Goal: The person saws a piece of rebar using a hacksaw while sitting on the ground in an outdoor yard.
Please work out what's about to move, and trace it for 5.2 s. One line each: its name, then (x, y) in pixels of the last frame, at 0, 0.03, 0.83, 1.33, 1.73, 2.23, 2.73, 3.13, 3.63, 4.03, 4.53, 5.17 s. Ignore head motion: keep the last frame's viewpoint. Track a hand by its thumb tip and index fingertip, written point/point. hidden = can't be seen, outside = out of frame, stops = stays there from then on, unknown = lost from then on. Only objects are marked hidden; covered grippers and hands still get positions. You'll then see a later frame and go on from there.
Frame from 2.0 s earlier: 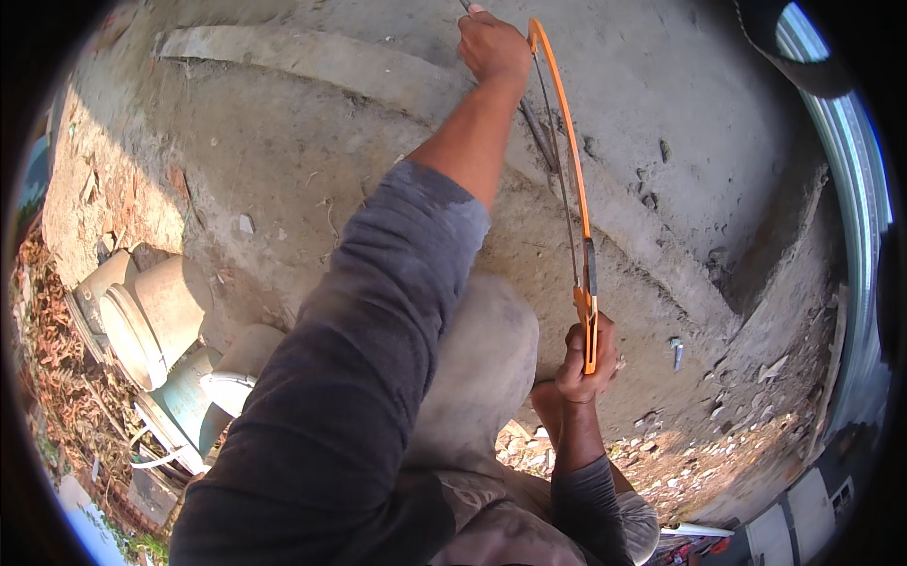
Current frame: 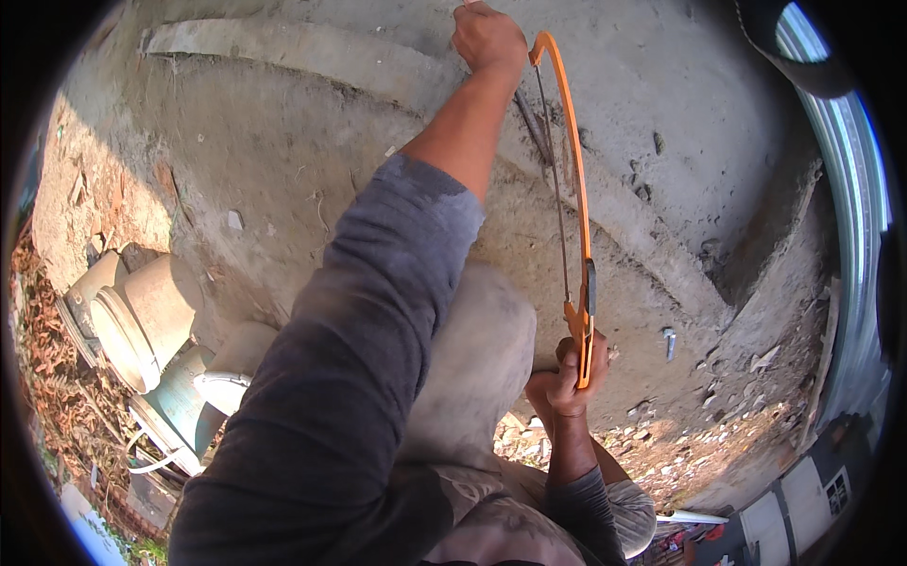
orange hacksaw: (582, 215) (582, 209) (586, 219) (581, 193) (585, 196) (586, 150) (577, 126) (598, 142) (577, 228) (582, 240) (579, 232) (589, 153)
right hand: (569, 346)/(579, 320) (572, 333)/(580, 308) (568, 336)/(580, 308) (567, 326)/(579, 302) (573, 321)/(580, 288) (574, 286)/(581, 257) (570, 269)/(573, 244) (585, 272)/(577, 246) (583, 368)/(573, 332) (576, 370)/(572, 324) (573, 367)/(576, 321) (597, 309)/(572, 268)

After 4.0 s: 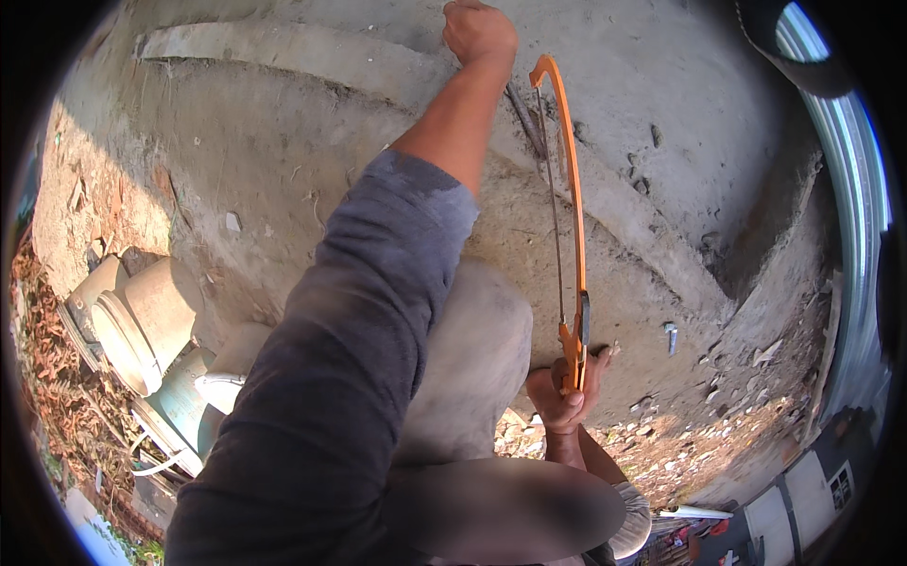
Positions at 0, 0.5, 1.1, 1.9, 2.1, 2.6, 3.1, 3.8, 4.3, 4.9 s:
orange hacksaw: (578, 233) (575, 226) (582, 145) (583, 142) (567, 238) (575, 193) (573, 242) (571, 145) (564, 194) (572, 201)
right hand: (574, 366)/(570, 319) (571, 363)/(575, 316) (595, 303)/(569, 262) (596, 297)/(571, 260) (570, 380)/(571, 326) (576, 344)/(567, 298) (571, 378)/(566, 331) (589, 295)/(566, 251) (572, 343)/(569, 296) (575, 352)/(572, 310)

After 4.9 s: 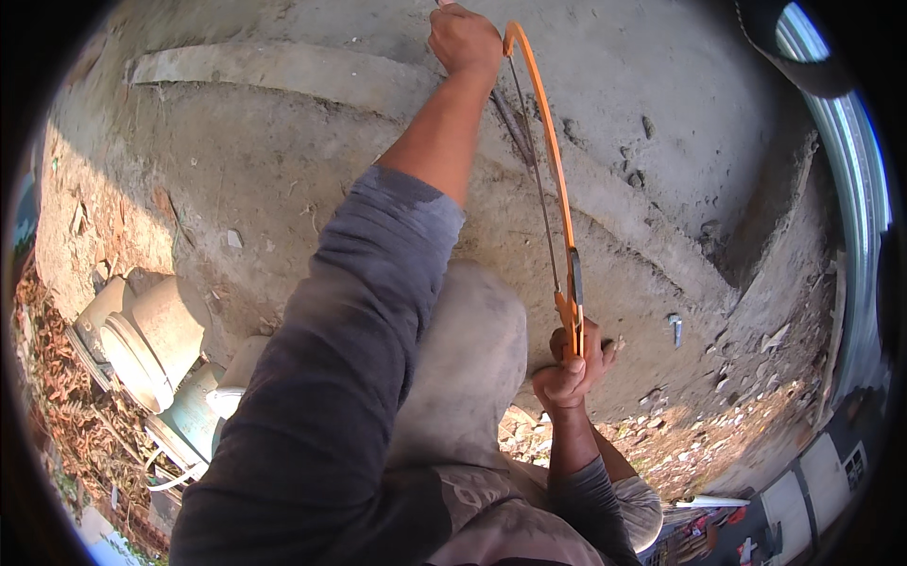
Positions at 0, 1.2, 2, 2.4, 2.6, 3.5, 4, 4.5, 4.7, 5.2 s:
orange hacksaw: (563, 201) (582, 162) (510, 114) (540, 125) (567, 129) (567, 144) (548, 111) (564, 115) (564, 114) (635, 139)
dark steel rebar rod: (486, 82) (501, 83) (426, 35) (462, 36) (463, 43) (483, 45) (461, 1) (454, 22) (470, 27) (475, 34)
left hand: (449, 12)/(452, 19) (452, 6)/(458, 16) outside outside outside outside outside outside outside outside
right hand: (572, 352)/(569, 309) (583, 310)/(563, 260) (550, 272)/(543, 218) (574, 275)/(553, 225) (586, 278)/(551, 247) (588, 315)/(566, 278) (561, 285)/(548, 237) (591, 277)/(547, 270) (595, 279)/(557, 274) (640, 273)/(583, 269)

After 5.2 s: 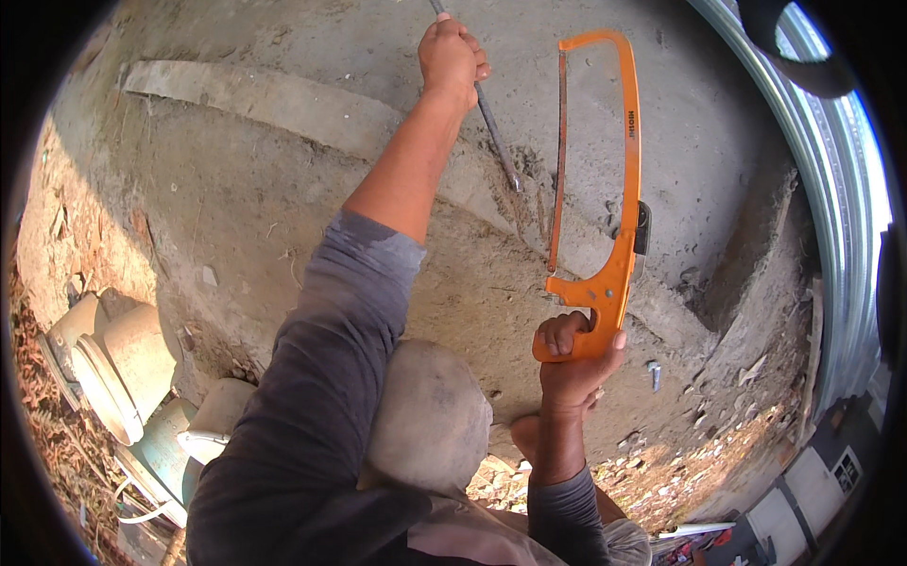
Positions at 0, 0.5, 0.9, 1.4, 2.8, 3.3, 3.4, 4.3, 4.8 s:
orange hacksaw: (628, 198) (560, 183) (548, 188) (544, 162) (548, 265) (553, 202) (547, 191) (541, 266) (556, 275)
dark steel rebar rod: (473, 82) (473, 93) (473, 93) (467, 91) (468, 101) (476, 102) (473, 104) (475, 98) (480, 98)
left hand: (441, 19)/(460, 34) (439, 14)/(459, 30) (435, 18)/(441, 26) (433, 21)/(449, 37) (439, 25)/(450, 40) (449, 26)/(459, 41) (446, 24)/(456, 39) (444, 21)/(450, 31) (444, 20)/(448, 31)
right hand: (628, 332)/(571, 329) (572, 347)/(538, 333) (559, 351)/(553, 294) (570, 340)/(536, 342) (559, 411)/(555, 356) (569, 368)/(550, 327) (565, 366)/(552, 313) (550, 418)/(546, 368) (557, 419)/(555, 363)

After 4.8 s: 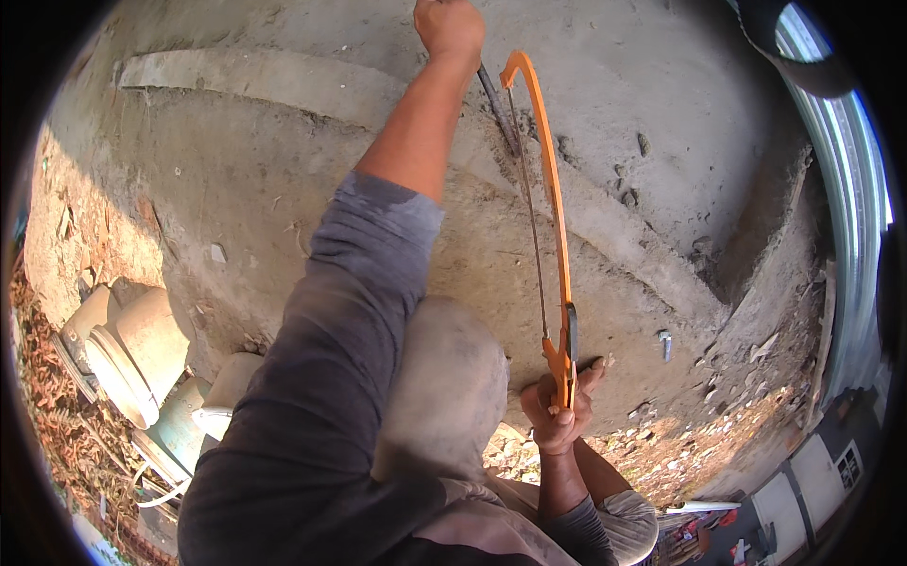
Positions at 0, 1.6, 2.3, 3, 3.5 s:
orange hacksaw: (560, 238) (555, 251) (551, 231) (550, 163) (537, 212)
dark steel rebar rod: (478, 62) (462, 33) (473, 57) (473, 58) (464, 60)
right hand: (561, 386)/(560, 328) (557, 400)/(540, 361) (550, 384)/(554, 331) (570, 340)/(538, 335) (561, 367)/(535, 355)

